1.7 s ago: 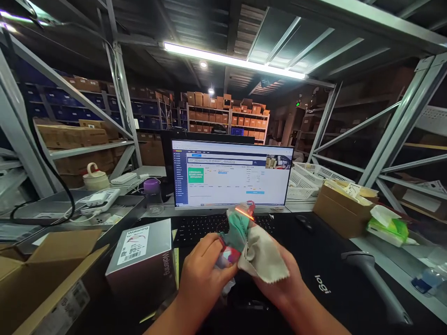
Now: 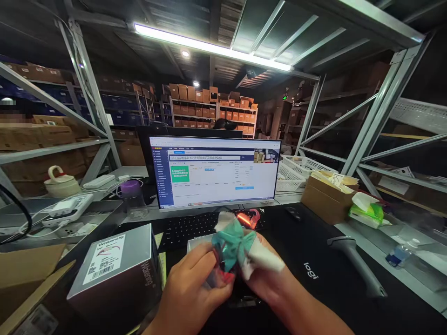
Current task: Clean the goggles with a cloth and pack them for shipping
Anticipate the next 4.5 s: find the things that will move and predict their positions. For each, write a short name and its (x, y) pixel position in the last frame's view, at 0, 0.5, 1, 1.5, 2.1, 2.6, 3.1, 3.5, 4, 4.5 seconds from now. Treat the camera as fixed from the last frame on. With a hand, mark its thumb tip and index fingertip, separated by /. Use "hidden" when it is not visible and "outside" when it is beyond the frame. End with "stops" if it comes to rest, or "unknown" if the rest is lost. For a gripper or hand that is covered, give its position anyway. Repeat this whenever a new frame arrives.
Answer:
red-framed mirrored goggles: (232, 247) (238, 248) (237, 246) (240, 255) (227, 233) (234, 237) (229, 236) (236, 243) (225, 247) (229, 235)
light grey cleaning cloth: (250, 249) (245, 252) (250, 239) (259, 271) (255, 242) (237, 249) (234, 248) (254, 240) (231, 275) (277, 213)
left hand: (226, 265)/(222, 273) (229, 268)/(229, 277) (229, 267)/(228, 273) (232, 273)/(226, 266) (221, 257)/(220, 256) (224, 265)/(226, 255) (222, 261)/(220, 254) (230, 264)/(227, 258) (223, 267)/(223, 261) (215, 256)/(214, 260)
right hand: (239, 244)/(233, 242) (230, 246)/(236, 250) (247, 234)/(247, 230) (241, 280)/(243, 274) (256, 227)/(263, 228) (230, 256)/(256, 248) (226, 256)/(251, 245) (251, 234)/(254, 228) (226, 277)/(254, 266) (274, 213)/(287, 217)

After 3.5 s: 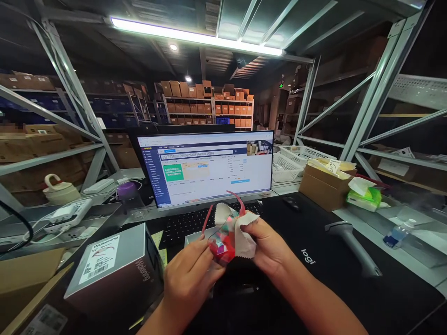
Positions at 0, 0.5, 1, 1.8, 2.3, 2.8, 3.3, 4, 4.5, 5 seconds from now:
red-framed mirrored goggles: (225, 236) (213, 241) (217, 229) (229, 279) (222, 270) (221, 275) (220, 272) (211, 247) (210, 219) (230, 233)
light grey cleaning cloth: (242, 233) (218, 268) (265, 205) (251, 272) (244, 248) (246, 249) (258, 221) (239, 245) (227, 246) (244, 264)
grey drawstring pouch: hidden hidden (196, 282) (178, 304) (165, 320) (164, 321) (162, 322) (166, 313) (152, 312) (142, 323)
left hand: (220, 257)/(217, 251) (211, 260)/(212, 254) (203, 250)/(202, 254) (212, 275)/(221, 268) (213, 279)/(210, 266) unknown
right hand: (236, 227)/(243, 220) (211, 270)/(243, 257) (261, 204)/(275, 208) (251, 284)/(248, 253) (240, 261)/(250, 231) (241, 251)/(243, 235) (258, 214)/(264, 204) (235, 245)/(245, 227) (218, 258)/(244, 236) (244, 260)/(257, 254)

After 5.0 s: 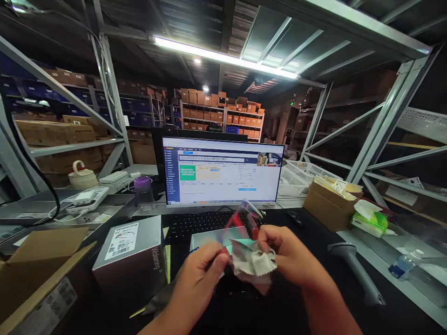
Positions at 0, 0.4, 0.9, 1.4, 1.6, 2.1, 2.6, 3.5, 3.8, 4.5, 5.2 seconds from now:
red-framed mirrored goggles: (242, 233) (239, 225) (222, 213) (223, 212) (226, 212) (235, 226) (235, 225) (238, 230) (213, 216) (222, 219) (229, 220)
light grey cleaning cloth: (253, 262) (287, 212) (238, 227) (250, 234) (231, 238) (223, 257) (225, 261) (225, 250) (212, 268) (221, 264) (241, 250)
grey drawstring pouch: (164, 298) (163, 296) (153, 302) (151, 303) (150, 304) (156, 296) (157, 295) (159, 297) (151, 305) (158, 299) (164, 298)
left hand: (229, 255)/(228, 271) (224, 243)/(224, 265) (216, 253)/(223, 257) (212, 240)/(216, 254) (212, 239)/(219, 249) (221, 244)/(231, 256) (224, 247)/(230, 261) (217, 250)/(221, 271) (203, 238)/(206, 254) (215, 249)/(220, 257) (224, 251)/(223, 264)
right hand: (253, 259)/(265, 254) (297, 229)/(288, 220) (243, 253)/(228, 244) (254, 218)/(252, 213) (248, 225)/(241, 220) (229, 251)/(229, 246) (225, 250)/(221, 248) (223, 262)/(216, 279) (218, 257)/(214, 251) (224, 256)/(220, 249) (235, 235)/(230, 238)

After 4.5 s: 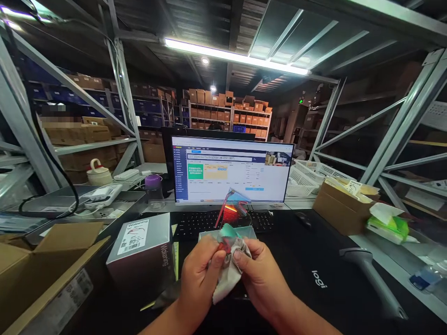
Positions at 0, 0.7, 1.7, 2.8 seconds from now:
red-framed mirrored goggles: (230, 219) (238, 221) (242, 218) (235, 236)
light grey cleaning cloth: (229, 265) (257, 248) (263, 245) (252, 237)
grey drawstring pouch: (168, 296) (165, 299) (210, 278) (183, 277)
left hand: (223, 250)/(228, 258) (232, 251)/(231, 264) (231, 253)/(235, 239) (227, 246)/(227, 220)
right hand: (233, 257)/(228, 250) (244, 236)/(238, 239) (237, 244)/(239, 250) (257, 230)/(250, 226)

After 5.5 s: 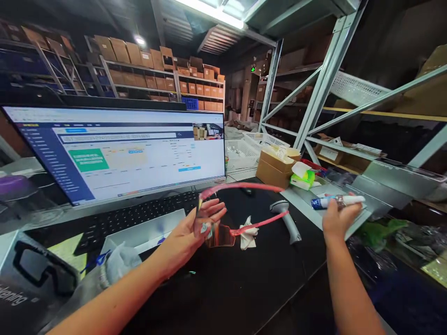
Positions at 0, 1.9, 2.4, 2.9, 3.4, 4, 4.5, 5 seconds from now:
red-framed mirrored goggles: (218, 223) (207, 219) (204, 219) (200, 221) (201, 224) (200, 222) (199, 230) (202, 235)
light grey cleaning cloth: (247, 234) (247, 234) (247, 234) (247, 234) (247, 234) (245, 234) (240, 223) (212, 228)
small spray bottle with blue label: hidden (320, 228) (324, 211) hidden hidden (314, 208) stops
green tissue pack: (303, 177) (303, 177) (303, 177) (307, 173) (302, 182) (290, 188) stops
left hand: (211, 224)/(218, 203) (208, 223)/(207, 210) (202, 223)/(201, 210) (197, 225)/(198, 212) (196, 225)/(199, 213) (195, 224)/(197, 212) (198, 232)/(198, 214) (201, 235)/(201, 225)

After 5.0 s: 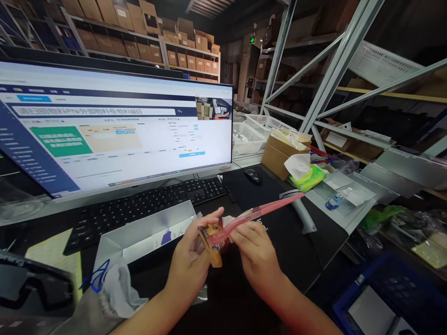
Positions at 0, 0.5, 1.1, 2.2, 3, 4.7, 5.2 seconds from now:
red-framed mirrored goggles: (222, 234) (223, 232) (216, 242) (219, 236) (222, 234) (220, 249) (216, 252)
light grey cleaning cloth: (229, 223) (240, 220) (223, 221) (226, 224) (234, 225) (238, 238) (228, 256)
left hand: (222, 235)/(219, 222) (223, 236)/(219, 225) (220, 235)/(214, 217) (224, 236)/(222, 215) (226, 236)/(221, 214) (218, 243)/(215, 225) unknown
right hand: (241, 242)/(223, 231) (246, 236)/(230, 220) (226, 234)/(209, 238) (225, 235)/(216, 240) (243, 241)/(228, 240) (239, 243)/(230, 230) (236, 253)/(223, 245)

